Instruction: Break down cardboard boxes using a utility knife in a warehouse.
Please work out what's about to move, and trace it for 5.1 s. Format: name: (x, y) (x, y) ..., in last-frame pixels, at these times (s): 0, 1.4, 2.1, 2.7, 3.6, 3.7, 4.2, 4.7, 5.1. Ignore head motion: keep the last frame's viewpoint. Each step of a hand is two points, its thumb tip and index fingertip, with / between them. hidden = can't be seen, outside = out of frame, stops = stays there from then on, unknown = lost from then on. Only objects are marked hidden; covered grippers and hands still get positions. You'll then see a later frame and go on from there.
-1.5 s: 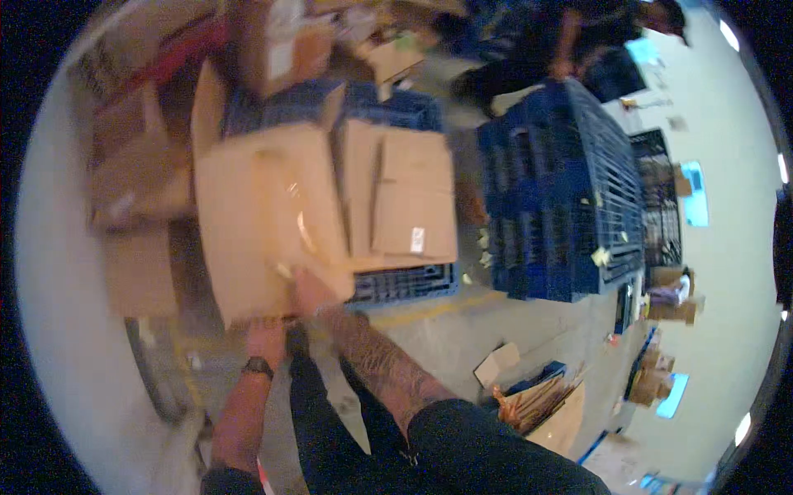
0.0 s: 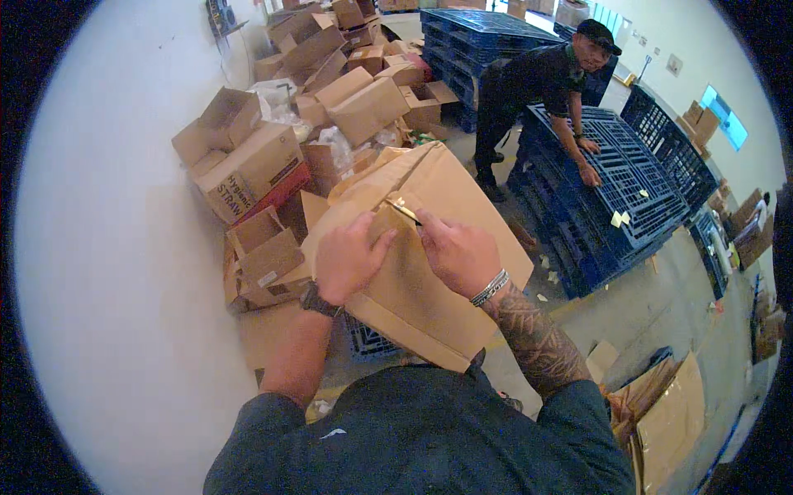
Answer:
utility knife: (406, 212) (491, 313) (414, 330) (387, 343) (480, 272) (483, 245) (483, 203) (534, 431) (527, 460)
large plain cardboard box: (415, 254) (380, 267) (396, 290) (401, 291) (470, 265) (491, 256) (459, 196) (430, 229) (437, 238)
left hand: (393, 233)/(371, 215) (290, 237)/(281, 236) (288, 294)/(298, 302) (335, 309)/(316, 292) (317, 318)/(319, 304) (348, 345)/(351, 312) (344, 266)/(341, 263) (369, 275)/(361, 270) (423, 408)/(417, 403)
right hand: (428, 234)/(424, 215) (495, 323)/(491, 327) (431, 356)/(424, 330) (397, 338)/(402, 337) (485, 288)/(494, 273) (476, 263)/(499, 247) (470, 209)/(493, 193) (523, 436)/(538, 437) (524, 467)/(531, 469)

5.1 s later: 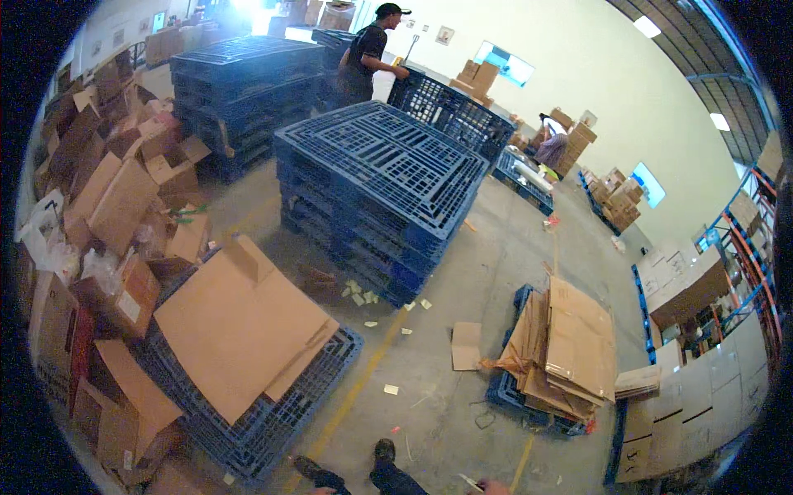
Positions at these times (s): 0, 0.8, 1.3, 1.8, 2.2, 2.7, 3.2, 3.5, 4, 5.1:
utility knife: (472, 483) (505, 455) (505, 381) (368, 343) (348, 337) (391, 472) (342, 489) (342, 440) hidden (282, 440)
small taped cardboard box: (105, 427) (105, 427) (105, 427) (105, 427) (105, 427) (91, 433) (108, 423) (134, 442) (273, 461) (216, 431)
left hand: outside/(334, 492) (359, 438)/(349, 433) (311, 453)/(304, 452) outside outside (125, 463)/(111, 451) (141, 453)/(136, 449) (150, 484)/(149, 475) (206, 469)/(206, 453) (244, 458)/(220, 431)
right hand: (475, 491)/(483, 484) (505, 460)/(504, 458) (496, 390)/(495, 389) (378, 341)/(380, 339) (360, 342)/(362, 340) (389, 481)/(394, 468) outside/(347, 487) (326, 448)/(332, 444) (381, 438)/(371, 436) (276, 450)/(281, 442)

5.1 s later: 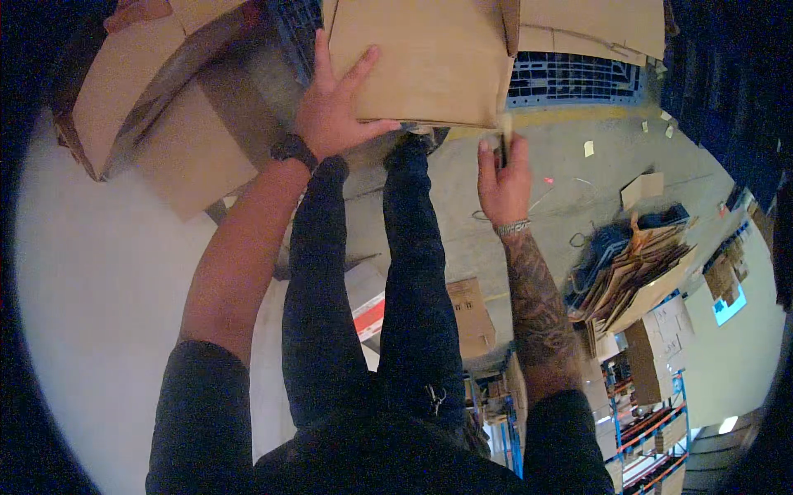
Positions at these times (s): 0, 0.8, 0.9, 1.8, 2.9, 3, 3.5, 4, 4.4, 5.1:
utility knife: (506, 140) (576, 135) (754, 251) hidden hidden hidden hidden (443, 474) (414, 491) (386, 482)
small taped cardboard box: (419, 62) (414, 188) (466, 280) outside hidden hidden hidden (77, 169) (68, 173) (74, 189)
left hand: (391, 121)/(379, 43) (307, 88)/(288, 66) (301, 84)/(283, 99) unknown
right hand: (476, 148)/(496, 138) (515, 187)/(566, 149) (681, 322)/(710, 258) unknown

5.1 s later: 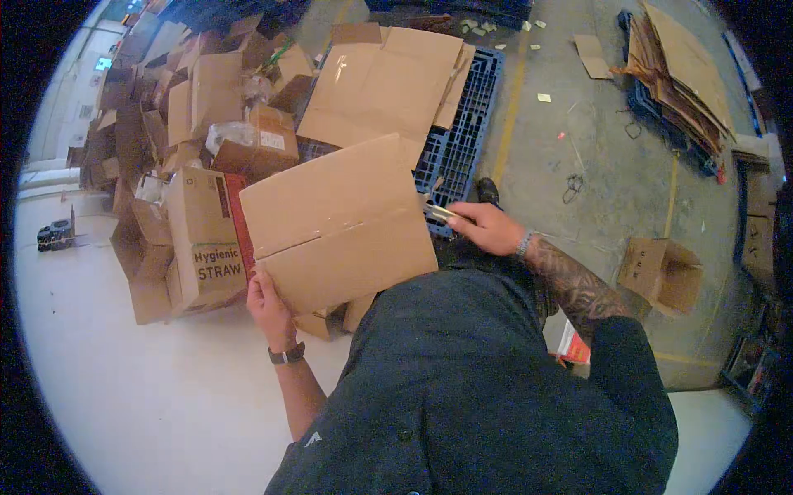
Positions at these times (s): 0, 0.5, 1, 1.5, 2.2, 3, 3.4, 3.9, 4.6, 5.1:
utility knife: (441, 214) (484, 158) hidden hidden hidden hidden hidden (410, 251) (425, 204) (473, 128)
small taped cardboard box: (337, 225) (363, 211) (414, 166) (407, 166) (421, 167) (417, 172) (411, 171) (405, 175) (427, 195) (440, 173)
left hand: (261, 273)/(273, 271) (295, 274)/(300, 274) (323, 257)/(331, 247) (303, 227)/(314, 206) (381, 212)/(341, 181) (386, 216)/(357, 171) (356, 162)/(330, 164) (375, 213)/(351, 193) (402, 278)/(403, 254) (393, 232)/(371, 206)
right hand: (453, 217)/(453, 218) (489, 171)/(490, 177) (420, 230)/(412, 220) (430, 235)/(435, 225) (430, 232)/(433, 228) (432, 228)/(435, 228) (422, 245)/(424, 242) (427, 251)/(420, 243) (440, 209)/(429, 192) (486, 133)/(478, 121)

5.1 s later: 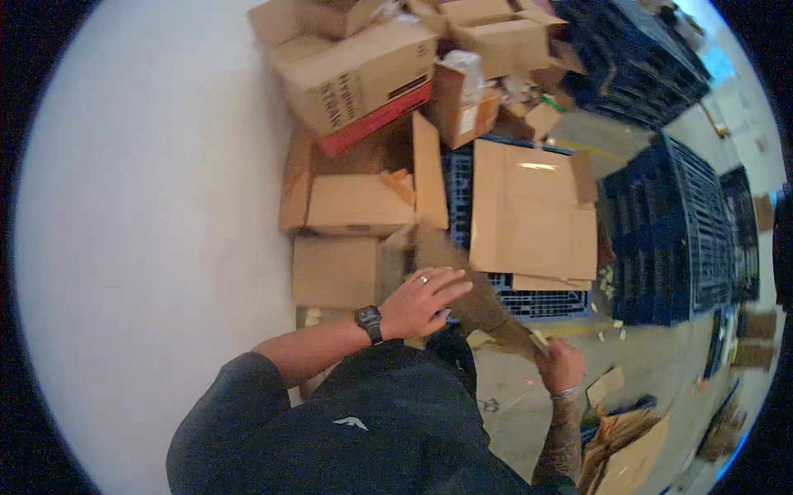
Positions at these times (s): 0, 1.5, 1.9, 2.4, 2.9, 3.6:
utility knife: (539, 340) (431, 297) (369, 276) (454, 338) (480, 326) (453, 345)
small taped cardboard box: (477, 297) (522, 200) stops
cardboard box with white label: (337, 272) (351, 296) (339, 308) (388, 315) (445, 282) (438, 294)
left hand: (444, 309)/(465, 286) (376, 335)/(381, 337) (331, 343)/(342, 338) (347, 346)/(367, 341) (412, 303)/(406, 285) (424, 337)/(407, 309)
right hand: (537, 352)/(546, 343) (429, 299)/(430, 298) (362, 287)/(372, 283) (435, 347)/(449, 331) (474, 331)/(485, 324) (454, 348)/(462, 348)

